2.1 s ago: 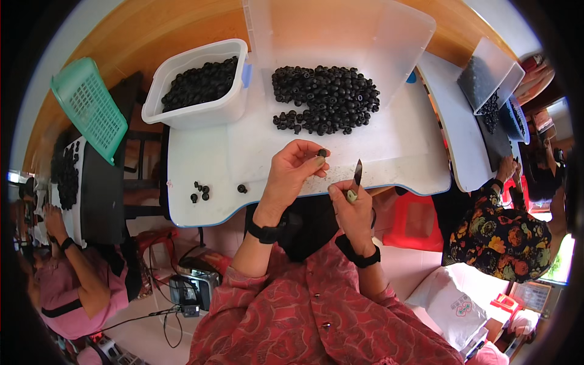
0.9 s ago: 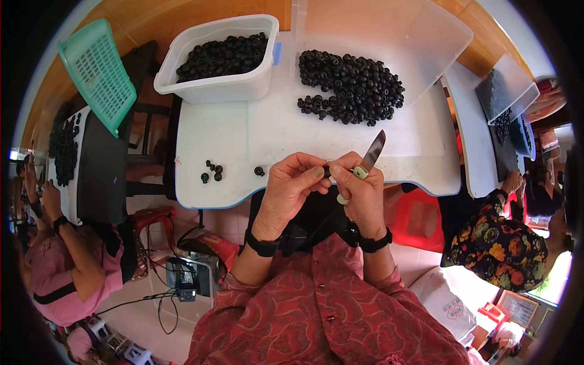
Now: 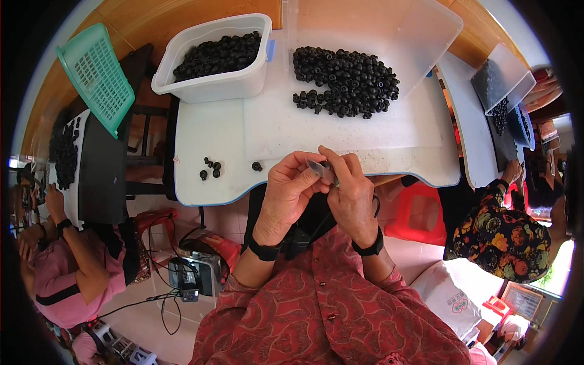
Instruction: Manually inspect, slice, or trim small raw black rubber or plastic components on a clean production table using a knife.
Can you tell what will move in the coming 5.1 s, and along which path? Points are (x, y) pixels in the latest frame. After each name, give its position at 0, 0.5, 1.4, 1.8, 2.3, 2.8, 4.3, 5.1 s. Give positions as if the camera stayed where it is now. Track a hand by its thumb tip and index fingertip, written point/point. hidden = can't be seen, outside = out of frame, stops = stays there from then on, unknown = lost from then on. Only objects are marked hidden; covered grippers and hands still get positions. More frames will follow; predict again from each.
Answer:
small knife with pale green wrapped handle: (332, 178) (333, 180) (331, 183) (352, 172) (349, 182) (346, 172) (304, 190) (331, 195)
small black rubber component: (325, 166) (325, 170) (325, 173) (319, 169) (318, 167) (308, 170) hidden (292, 195)
left hand: (315, 168)/(321, 158) (316, 172)/(315, 165) (316, 177)/(316, 168) (311, 168)/(313, 165) (309, 166)/(312, 168) (300, 168)/(302, 169) (283, 188)/(281, 186) (284, 195)/(286, 191)
right hand: (335, 178)/(325, 150) (332, 178)/(323, 158) (333, 179)/(324, 159) (327, 176)/(325, 161) (321, 174)/(324, 163) (311, 174)/(317, 176) (312, 189)/(294, 174) (299, 195)/(295, 192)

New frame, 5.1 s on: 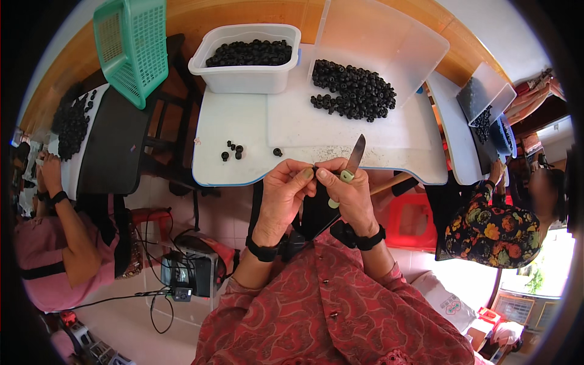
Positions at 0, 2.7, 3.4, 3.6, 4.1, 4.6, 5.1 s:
small knife with pale green wrapped handle: (349, 171) (340, 171) (339, 172) (338, 171) (334, 171) (337, 176) (341, 174)
left hand: (307, 171)/(309, 169) outside/(38, 219) (144, 361)/(55, 230) (140, 348)/(66, 204) (123, 308)/(95, 155) (114, 306)/(67, 166) unknown
right hand: (323, 169)/(318, 168) (324, 176)/(326, 178) (324, 176)/(324, 178) (323, 174)/(324, 176) (321, 176)/(322, 178) (321, 179)/(324, 180) (326, 177)/(327, 177)

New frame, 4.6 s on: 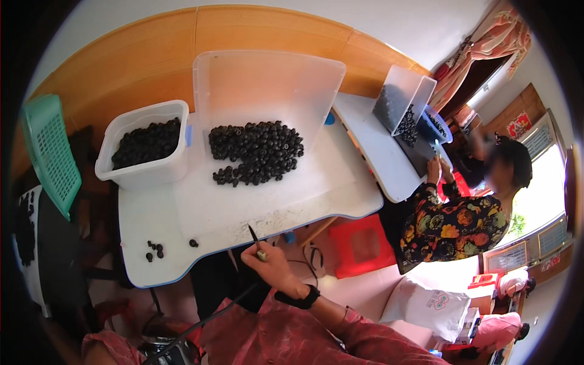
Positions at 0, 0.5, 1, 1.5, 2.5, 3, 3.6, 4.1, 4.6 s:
small knife with pale green wrapped handle: (259, 248) (263, 245) (269, 243) (265, 242) (265, 245) (265, 245) (265, 244) (267, 243) (271, 240)

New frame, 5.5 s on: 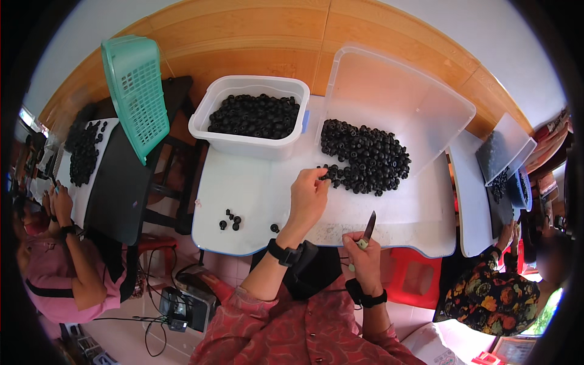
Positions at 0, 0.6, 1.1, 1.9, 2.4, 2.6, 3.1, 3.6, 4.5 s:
small knife with pale green wrapped handle: (365, 238) (376, 233) (364, 235) (358, 232) (357, 233) (356, 234) (356, 235) (357, 236) (333, 243)
small black rubber component: hidden hidden (326, 199) (326, 211) (323, 218) (322, 221) (324, 231) (319, 232) (318, 235)
left hand: (327, 182)/(324, 173) (326, 205)/(332, 195) (327, 203)/(330, 191) (317, 213)/(325, 201) (314, 220)/(318, 207) (310, 221)/(318, 211) (315, 230)/(322, 223) (310, 230)/(320, 224) (309, 233)/(318, 227)
right hand: (347, 238)/(345, 240) (357, 235)/(356, 236) (346, 234)/(345, 236) (340, 230)/(335, 232) (339, 228)/(331, 230) (336, 229)/(330, 230) (333, 230)/(331, 232) (339, 229)/(333, 230) (333, 239)/(330, 223)

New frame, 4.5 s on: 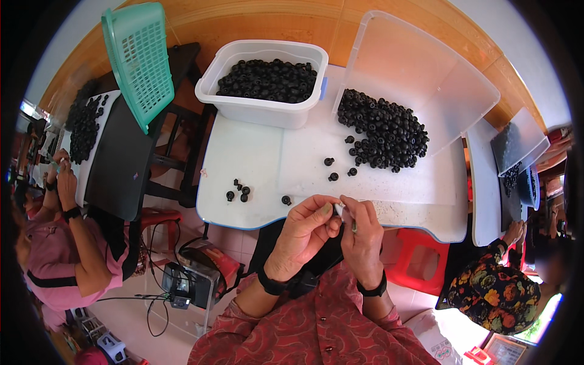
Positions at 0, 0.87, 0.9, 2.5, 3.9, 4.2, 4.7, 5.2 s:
small knife with pale green wrapped handle: (349, 220) (341, 220) (341, 220) (341, 222) (342, 223) (342, 221) (365, 217) (362, 223)
left hand: (325, 207)/(335, 202) (327, 213)/(333, 203) (327, 213)/(333, 203) (326, 214)/(330, 206) (327, 214)/(330, 208) (327, 216)/(331, 213) (325, 206)/(328, 205) (327, 207)/(328, 209)
right hand: (349, 215)/(348, 198) (345, 221)/(337, 196) (345, 221)/(337, 196) (344, 219)/(338, 198) (345, 220)/(339, 200) (346, 219)/(341, 201) (343, 213)/(341, 202) (337, 216)/(342, 212)

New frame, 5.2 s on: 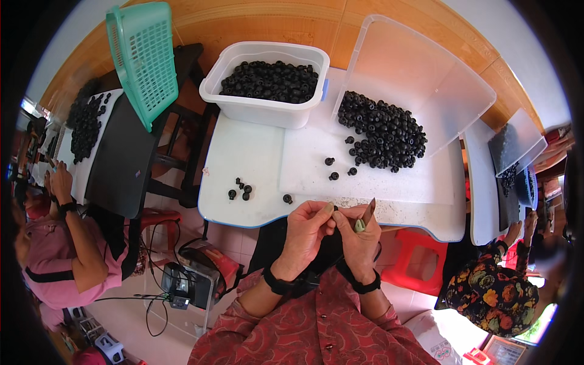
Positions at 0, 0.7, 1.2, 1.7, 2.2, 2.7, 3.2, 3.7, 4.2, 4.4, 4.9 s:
small knife with pale green wrapped handle: (362, 222) (374, 222) (373, 221) (374, 221) (377, 220) (378, 219) (375, 220) (372, 221) stops
small black rubber component: (334, 176) (334, 176) (336, 175) (345, 190) (345, 205) (350, 211) (349, 212) (346, 210) (348, 213) (344, 212) (341, 212)
left hand: (327, 205)/(328, 207) (281, 95)/(286, 95) (337, 179)/(332, 171) (344, 195)/(343, 184) (346, 213)/(347, 198) (347, 217)/(354, 204) (346, 212)/(350, 207) (338, 203)/(345, 207) (340, 205)/(349, 206) (335, 203)/(346, 205) (332, 202)/(344, 208)
right hand: (337, 214)/(342, 211) (350, 220)/(353, 219) (351, 216)/(353, 217) (351, 218)/(354, 217) (359, 211)/(355, 207) (363, 208)/(355, 214) (361, 210)/(352, 216) (354, 213)/(348, 215) (359, 212)/(352, 218) (356, 213)/(350, 221) (353, 215)/(347, 217)

